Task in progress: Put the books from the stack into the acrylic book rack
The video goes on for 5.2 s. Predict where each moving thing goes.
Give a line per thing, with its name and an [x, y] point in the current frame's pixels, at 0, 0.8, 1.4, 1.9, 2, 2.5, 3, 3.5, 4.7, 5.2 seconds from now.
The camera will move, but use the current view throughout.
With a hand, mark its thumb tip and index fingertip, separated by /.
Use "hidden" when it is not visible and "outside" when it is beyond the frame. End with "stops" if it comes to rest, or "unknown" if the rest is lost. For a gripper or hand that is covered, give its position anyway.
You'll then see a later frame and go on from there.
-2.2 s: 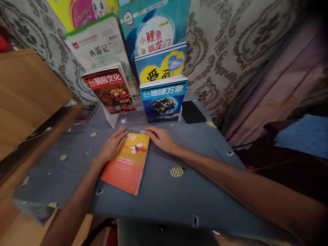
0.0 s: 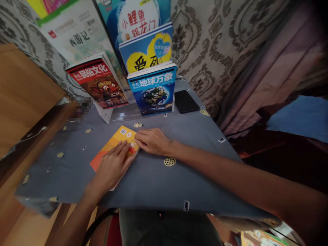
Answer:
orange and yellow book: [115, 156] [118, 161] [118, 161] [114, 164] [114, 164] [115, 165] [119, 162] [126, 168] [125, 166] [123, 166]
left hand: [132, 155]/[130, 145] [106, 175]/[108, 162] [100, 161]/[110, 153] [97, 160]/[109, 154] [97, 160]/[109, 154] [97, 160]/[109, 154] [107, 165]/[111, 152] [118, 178]/[114, 161] [115, 145]/[114, 137] [108, 147]/[108, 142]
right hand: [135, 140]/[136, 142] [126, 175]/[119, 165] [113, 201]/[113, 184] [104, 193]/[111, 188] [103, 192]/[114, 189] [105, 195]/[107, 192] [115, 229]/[103, 208] [114, 166]/[111, 156] [130, 178]/[133, 152] [131, 183]/[131, 154]

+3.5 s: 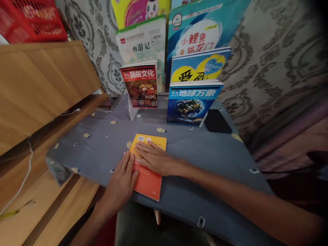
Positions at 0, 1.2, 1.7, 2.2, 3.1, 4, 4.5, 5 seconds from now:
orange and yellow book: [145, 164] [143, 162] [142, 162] [140, 152] [134, 146] [130, 115] [129, 118] [137, 103]
left hand: [136, 171]/[134, 155] [138, 141]/[138, 133] [133, 140]/[132, 136] [130, 134]/[129, 129] [125, 151]/[127, 144] [128, 121]/[126, 116] [131, 118]/[128, 115] [129, 110]/[126, 101]
right hand: [137, 158]/[133, 149] [147, 175]/[153, 152] [147, 179]/[153, 153] [151, 154]/[153, 138] [153, 151]/[150, 143] [145, 123]/[141, 116] [150, 121]/[144, 113] [152, 109]/[149, 101]

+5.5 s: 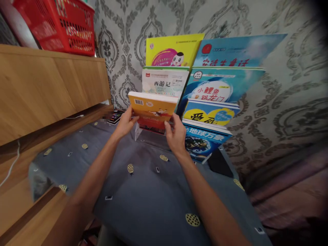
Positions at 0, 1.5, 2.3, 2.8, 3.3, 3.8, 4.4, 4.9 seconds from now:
orange and yellow book: [152, 113] [153, 120] [151, 128] stops
left hand: [138, 117]/[140, 107] [139, 124]/[141, 117] [139, 119]/[140, 117] [140, 119]/[141, 117] [140, 119]/[141, 115] [140, 119]/[140, 112] [125, 121]/[125, 120] [116, 121]/[114, 120]
right hand: [165, 122]/[166, 112] [163, 129]/[162, 123] [164, 130]/[165, 128] [165, 130]/[165, 127] [165, 130]/[165, 128] [165, 130]/[166, 126] [162, 126]/[167, 118] [151, 137]/[149, 125]

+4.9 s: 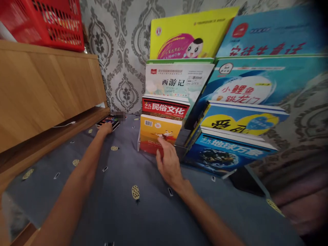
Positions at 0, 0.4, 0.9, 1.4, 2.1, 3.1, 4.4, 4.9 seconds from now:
black book with colorful pictures: [108, 123] [109, 124] [107, 152] [113, 175] outside [147, 244] outside outside
left hand: [113, 128]/[111, 126] [112, 128]/[112, 128] [116, 132]/[114, 130] [127, 152]/[129, 145] [140, 177]/[147, 173] [128, 198]/[137, 186] [118, 234]/[130, 213] [115, 233]/[132, 216]
right hand: [159, 150]/[156, 136] [155, 157]/[149, 145] [155, 158]/[149, 147] [152, 161]/[144, 154] [158, 185]/[148, 178] [160, 214]/[155, 191] outside outside

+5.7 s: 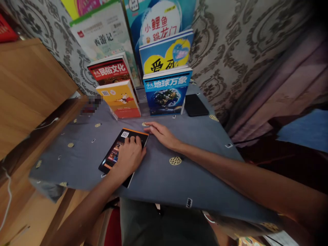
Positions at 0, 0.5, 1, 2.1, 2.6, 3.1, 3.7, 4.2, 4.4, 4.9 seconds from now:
black book with colorful pictures: [124, 154] [122, 149] [122, 149] [123, 153] [122, 145] [122, 146] [122, 146] [121, 148] [120, 146] [123, 147]
left hand: [144, 146]/[138, 142] [139, 149]/[139, 141] [135, 148]/[138, 141] [119, 149]/[125, 141] [123, 156]/[122, 147] [129, 165]/[129, 154] [127, 163]/[129, 154] [127, 165]/[129, 155] [125, 164]/[129, 156] [126, 163]/[129, 155]
right hand: [149, 126]/[143, 124] [151, 129]/[143, 126] [152, 128]/[144, 125] [150, 147]/[145, 149] [130, 131]/[128, 125] [131, 133]/[129, 127] [133, 144]/[130, 135] [137, 163]/[130, 150] [135, 163]/[127, 159] [123, 136]/[123, 128]

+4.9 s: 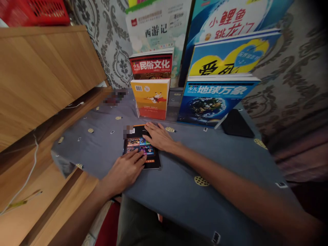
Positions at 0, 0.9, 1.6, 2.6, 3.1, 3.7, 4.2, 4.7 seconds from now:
black book with colorful pictures: [141, 147] [139, 147] [139, 145] [148, 130] [149, 131] [148, 128] [139, 130] [135, 128]
left hand: [144, 165]/[147, 158] [134, 144]/[136, 137] [129, 131]/[128, 125] [132, 123]/[131, 110] [139, 134]/[135, 118] [139, 133]/[135, 123] [137, 134]/[132, 122] [137, 135]/[132, 122]
right hand: [144, 135]/[144, 127] [147, 158]/[148, 141] [147, 159]/[148, 141] [164, 137]/[162, 134] [167, 138]/[163, 137] [167, 143]/[159, 136] [165, 144]/[155, 132] [158, 137]/[143, 118]

